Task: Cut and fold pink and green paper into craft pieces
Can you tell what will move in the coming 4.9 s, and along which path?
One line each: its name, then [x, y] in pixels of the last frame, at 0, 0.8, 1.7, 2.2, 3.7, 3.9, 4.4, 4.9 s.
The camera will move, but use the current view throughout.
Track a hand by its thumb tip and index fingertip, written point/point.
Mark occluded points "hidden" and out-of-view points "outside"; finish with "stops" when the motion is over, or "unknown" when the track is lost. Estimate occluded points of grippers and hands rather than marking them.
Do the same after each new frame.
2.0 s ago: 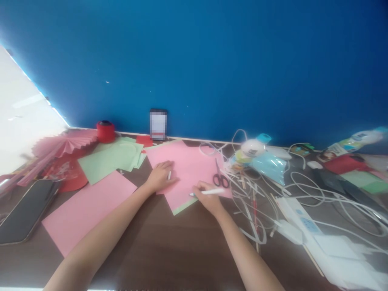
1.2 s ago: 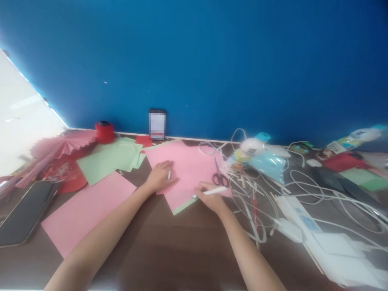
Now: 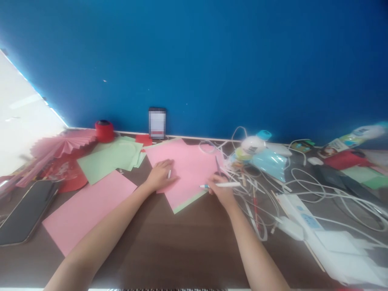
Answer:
right hand: [205, 180]/[210, 188] [203, 180]/[208, 189] [206, 181]/[210, 190] [208, 179]/[212, 188] [210, 179]/[213, 186] [211, 180]/[215, 187] [217, 172]/[212, 177] [218, 174]/[214, 185]

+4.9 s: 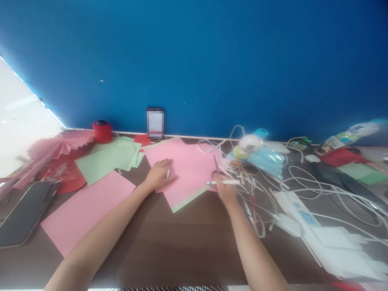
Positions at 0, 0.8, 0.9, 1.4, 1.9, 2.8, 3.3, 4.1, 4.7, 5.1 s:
white marker pen: [223, 183] [226, 182] [228, 182] [225, 181] [227, 180] [226, 182] [231, 181] [223, 181] [219, 184] [224, 180]
small white pen cap: [168, 173] [167, 173] [167, 173] [167, 173] [167, 173] [164, 172] [164, 172] [165, 172] [164, 173] [163, 162]
left hand: [177, 177]/[174, 166] [177, 177]/[174, 165] [177, 176]/[174, 165] [177, 177]/[174, 165] [177, 176]/[173, 167] [172, 175]/[167, 175] [172, 174]/[168, 175] [172, 174]/[169, 174] [172, 174]/[168, 173] [165, 164]/[166, 161]
right hand: [215, 173]/[212, 184] [218, 172]/[214, 182] [220, 172]/[215, 180] [217, 171]/[212, 179] [223, 171]/[215, 166] [220, 171]/[219, 182] [226, 170]/[220, 179] [217, 171]/[216, 181] [212, 174]/[210, 182] [218, 171]/[217, 169]

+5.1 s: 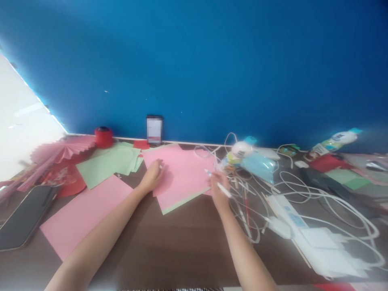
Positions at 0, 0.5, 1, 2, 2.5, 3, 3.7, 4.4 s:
white marker pen: [219, 184] [201, 187] [192, 191] [214, 177] [217, 175] [217, 177] [217, 182] [217, 182]
small white pen cap: [161, 167] [174, 181] [177, 182] [203, 165] hidden hidden hidden hidden
pink sheet layered with green paper: [178, 177] [178, 177] [178, 177] [177, 177] [176, 174] [178, 173] [181, 236] [179, 211]
left hand: [163, 169]/[164, 166] [175, 181]/[178, 180] [175, 182]/[180, 180] [173, 181]/[176, 177] [181, 198]/[180, 196] [175, 203]/[177, 203] [164, 190]/[166, 188] [163, 164]/[165, 166]
right hand: [213, 175]/[212, 174] [197, 184]/[191, 183] [189, 188]/[185, 183] [211, 178]/[209, 174] [223, 187]/[211, 177] [199, 187]/[194, 187] [196, 179]/[194, 178] [191, 167]/[189, 168]

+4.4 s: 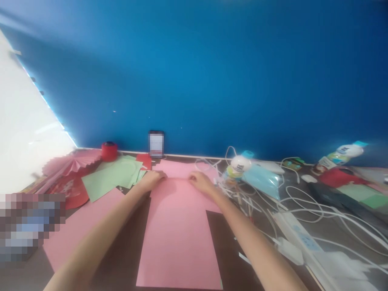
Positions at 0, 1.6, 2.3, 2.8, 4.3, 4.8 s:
pink sheet layered with green paper: [179, 228] [177, 230] [177, 231] [179, 231] [177, 187] [177, 187]
left hand: [164, 177]/[166, 179] [174, 191]/[173, 180] [172, 190]/[172, 179] [169, 190]/[172, 179] [162, 210]/[165, 210] [162, 204]/[166, 205]
right hand: [191, 181]/[189, 181] [181, 188]/[180, 179] [179, 190]/[181, 181] [192, 191]/[194, 183] [194, 212]/[191, 213] [187, 209]/[188, 213]

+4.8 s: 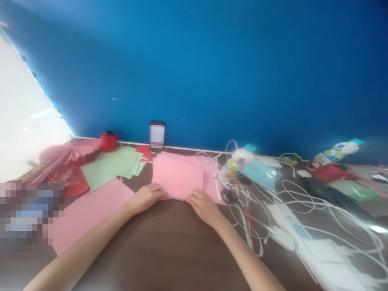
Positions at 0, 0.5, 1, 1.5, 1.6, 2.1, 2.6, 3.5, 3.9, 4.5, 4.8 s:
pink sheet layered with green paper: [178, 178] [176, 177] [176, 175] [176, 175] [176, 175] [177, 175] [178, 175] [177, 176] [177, 173] [183, 197] [178, 220]
left hand: [162, 194]/[166, 195] [163, 192]/[168, 193] [162, 187]/[165, 187] [162, 189]/[163, 190] [162, 190]/[163, 191] [161, 190]/[164, 189] [154, 187]/[156, 181] [156, 193]/[160, 196] [160, 186]/[159, 190] [162, 161]/[160, 170] [168, 173]/[165, 178]
right hand: [187, 199]/[188, 203] [188, 194]/[189, 198] [182, 189]/[186, 194] [181, 192]/[186, 196] [181, 191]/[186, 196] [180, 192]/[180, 192] [170, 206]/[167, 194] [199, 201]/[197, 203] [202, 190]/[198, 192] [227, 179]/[225, 181] [201, 175]/[202, 179]

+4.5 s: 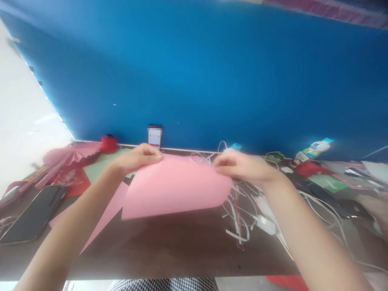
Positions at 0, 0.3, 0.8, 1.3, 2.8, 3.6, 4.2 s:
pink sheet layered with green paper: [179, 188] [176, 214] [176, 204] [173, 207] [172, 211] [171, 213] [175, 214]
left hand: [161, 158]/[159, 167] [166, 172]/[163, 177] [163, 168]/[165, 171] [162, 170]/[163, 171] [162, 179]/[163, 177] [165, 174]/[166, 175] [163, 176]/[166, 178]
right hand: [214, 171]/[214, 174] [196, 173]/[196, 177] [188, 171]/[187, 170] [182, 172]/[183, 174] [186, 181]/[181, 181] [182, 176]/[182, 178] [182, 176]/[181, 179]

